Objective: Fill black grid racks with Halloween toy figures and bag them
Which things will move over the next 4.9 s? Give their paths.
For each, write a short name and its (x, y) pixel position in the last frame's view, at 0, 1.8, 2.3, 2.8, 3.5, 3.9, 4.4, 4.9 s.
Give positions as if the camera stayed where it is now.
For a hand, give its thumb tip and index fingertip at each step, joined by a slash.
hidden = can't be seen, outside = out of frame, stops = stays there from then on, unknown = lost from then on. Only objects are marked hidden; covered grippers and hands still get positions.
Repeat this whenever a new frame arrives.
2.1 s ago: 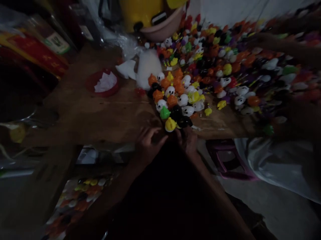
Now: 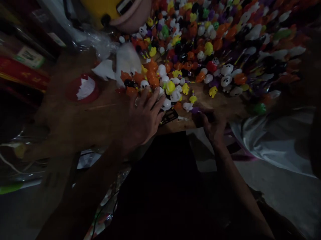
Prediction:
white ghost toy with purple base: (189, 107) (178, 110) (172, 112) (175, 110) (169, 115) stops
left hand: (161, 112)/(169, 95) (162, 107)/(170, 93) (160, 99)/(168, 87) (179, 114)/(178, 104) (171, 116)/(169, 114) (173, 115)/(170, 113) (172, 115)/(170, 111) (174, 111)/(174, 110)
right hand: (200, 113)/(200, 112) (169, 119)/(169, 119) (168, 119)/(168, 118) (173, 122)/(169, 120) (214, 60)/(213, 61) (205, 69)/(201, 69) (203, 88)/(199, 89) (190, 113)/(189, 115)

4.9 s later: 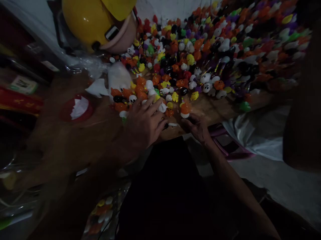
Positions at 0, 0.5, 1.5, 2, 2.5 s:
black grid rack filled with toy figures: (141, 105) (141, 105) (141, 105) (141, 105) (150, 106)
orange pumpkin toy: (185, 109) (171, 112) stops
left hand: (163, 120)/(164, 119) (163, 114)/(168, 102) (161, 97)/(168, 94) (173, 113)/(179, 106) (125, 129)/(130, 124)
right hand: (181, 119)/(181, 120) (175, 121)/(178, 119) (165, 124)/(165, 124) (167, 127)/(168, 125) (169, 125)/(167, 122)

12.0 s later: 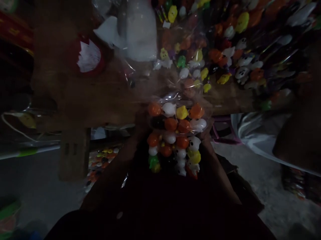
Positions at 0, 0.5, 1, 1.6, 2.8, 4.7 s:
black grid rack filled with toy figures: hidden (173, 137) (179, 127) (176, 127) (179, 131) (103, 129)
white ghost toy with purple base: hidden (181, 168) (182, 157) (181, 153) (177, 165) hidden
orange pumpkin toy: hidden (192, 168) (192, 156) (192, 151) (188, 165) hidden
clear plastic bag: hidden (168, 75) (176, 82) (176, 89) (180, 108) (136, 103)

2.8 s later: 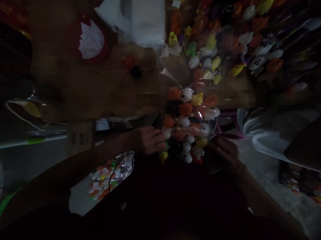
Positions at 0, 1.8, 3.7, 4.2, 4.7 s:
black grid rack filled with toy figures: (188, 124) (126, 118) hidden hidden (170, 105)
clear plastic bag: (191, 100) (157, 91) hidden hidden (177, 152)
small white paper label: hidden hidden hidden (57, 1) (199, 143)
right hand: (210, 148)/(203, 146) (244, 88)/(236, 99) unknown

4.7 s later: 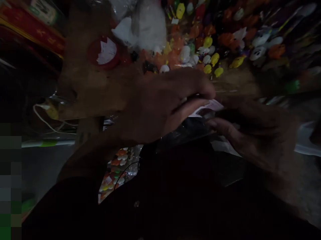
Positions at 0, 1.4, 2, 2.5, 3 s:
clear plastic bag: (183, 123) (174, 91) (181, 99) (181, 97) (180, 89)
small white paper label: (207, 107) (178, 89) (184, 92) (188, 97) (189, 98)
left hand: (210, 100)/(205, 97) (193, 142)/(199, 133) (202, 148)/(201, 139) (160, 117)/(150, 133) (189, 120)/(188, 120)
right hand: (207, 117)/(206, 91) (181, 119)/(173, 100) (179, 115)/(170, 94) unknown

